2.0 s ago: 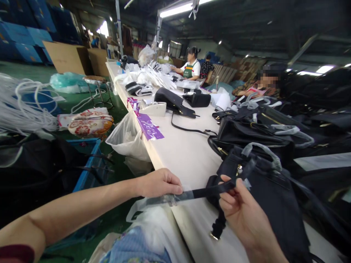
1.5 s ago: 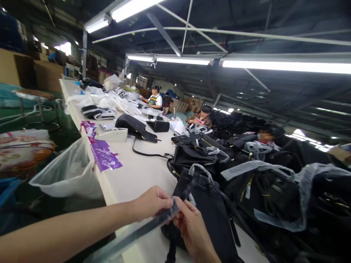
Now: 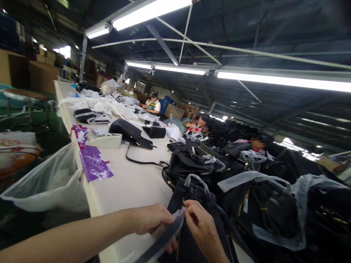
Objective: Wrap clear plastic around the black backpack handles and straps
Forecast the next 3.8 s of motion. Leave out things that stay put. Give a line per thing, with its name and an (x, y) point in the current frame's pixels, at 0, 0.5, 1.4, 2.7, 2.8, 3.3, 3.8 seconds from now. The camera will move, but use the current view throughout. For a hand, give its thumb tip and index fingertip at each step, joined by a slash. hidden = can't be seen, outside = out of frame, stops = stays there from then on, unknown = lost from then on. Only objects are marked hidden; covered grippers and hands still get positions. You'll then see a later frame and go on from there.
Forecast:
black backpack with gold zipper: (195, 230) (193, 235) (192, 244) (187, 232) (187, 231) (187, 236) (193, 235)
clear plastic strap sleeve: (159, 241) (161, 237) (142, 243) (157, 223) (156, 223) (158, 222) (158, 226)
left hand: (179, 220)/(176, 237) (174, 231)/(174, 229) (175, 216)/(169, 225) (184, 196)/(184, 203) (184, 195)/(184, 202) (187, 189)/(188, 196) (177, 220)/(176, 222)
right hand: (187, 212)/(188, 221) (186, 196)/(189, 204) (186, 194)/(192, 202) unknown

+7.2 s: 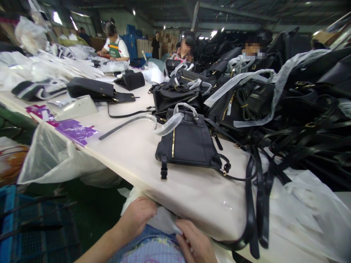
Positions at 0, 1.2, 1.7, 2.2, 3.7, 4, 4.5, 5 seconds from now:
black backpack with gold zipper: (188, 142) (188, 142) (184, 146) (190, 145) (199, 129) (187, 141) (177, 145) (180, 145)
clear plastic strap sleeve: hidden hidden hidden (176, 179) (198, 171) (180, 173) (165, 184) (169, 187)

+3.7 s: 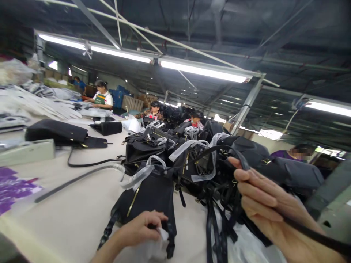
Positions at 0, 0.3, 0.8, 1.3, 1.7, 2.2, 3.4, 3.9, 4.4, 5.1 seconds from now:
black backpack with gold zipper: (151, 199) (145, 206) (140, 207) (143, 206) (145, 204) (143, 205) (144, 203) (147, 206) (146, 205) (145, 209)
clear plastic strap sleeve: (158, 241) (135, 248) outside outside outside outside outside outside outside outside
left hand: (160, 241)/(160, 239) (141, 241)/(139, 245) outside (124, 261)/outside outside outside outside outside outside outside
right hand: (251, 171)/(237, 161) (183, 205)/(179, 192) (124, 254)/(131, 251) (129, 252)/(139, 243) (143, 235)/(147, 233) (174, 205)/(168, 211) (163, 237)/(161, 239) (171, 238)/(169, 239) (155, 246)/(155, 249) outside

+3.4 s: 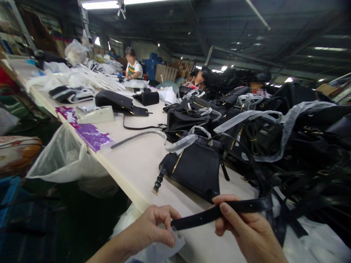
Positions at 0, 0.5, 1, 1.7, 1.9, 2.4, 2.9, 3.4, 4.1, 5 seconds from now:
black backpack with gold zipper: (195, 167) (196, 169) (196, 168) (192, 172) (188, 172) (191, 172) (196, 167) (202, 161) (200, 161) (202, 164)
clear plastic strap sleeve: (167, 247) (170, 248) (166, 247) outside (120, 254) (151, 218) (169, 188) (188, 163) (191, 159) (190, 159)
left hand: (177, 251)/(168, 238) (179, 254)/(171, 239) (178, 234)/(178, 233) (129, 245)/(125, 250) (139, 233)/(133, 238) (160, 203)/(155, 207) (183, 170)/(179, 170) (199, 154)/(194, 153) (198, 149)/(196, 148) (204, 141)/(203, 144)
right hand: (224, 203)/(216, 202) (230, 206)/(222, 203) (212, 206)/(207, 207) (166, 215)/(164, 220) (148, 220)/(146, 221) (172, 189)/(164, 191) (191, 151)/(194, 156) (208, 135)/(212, 141) (202, 139)/(205, 144) (204, 144)/(206, 149)

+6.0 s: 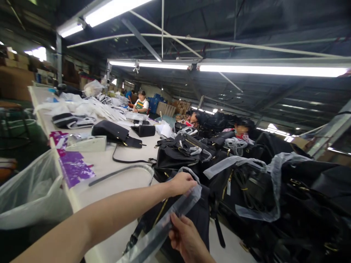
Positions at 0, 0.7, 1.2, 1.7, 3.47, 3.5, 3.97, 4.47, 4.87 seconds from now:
black backpack with gold zipper: (184, 216) (185, 211) (183, 215) (174, 210) (183, 193) (182, 191) (175, 200) (174, 203) (178, 203)
clear plastic strap sleeve: (145, 169) (130, 211) (95, 249) (143, 228) (198, 177) (196, 177) (185, 181) (179, 190) (176, 192)
clear plastic strap sleeve: (167, 223) (150, 217) (148, 225) (161, 237) (202, 184) (201, 184) (188, 192) (182, 202) (182, 198)
right hand: (174, 212)/(172, 219) (165, 196)/(167, 202) (162, 193)/(154, 195) (195, 199)/(202, 206) (194, 181)/(198, 178) (194, 182)/(197, 178) (193, 190)/(189, 188) (183, 184)/(183, 187) (186, 183)/(184, 187)

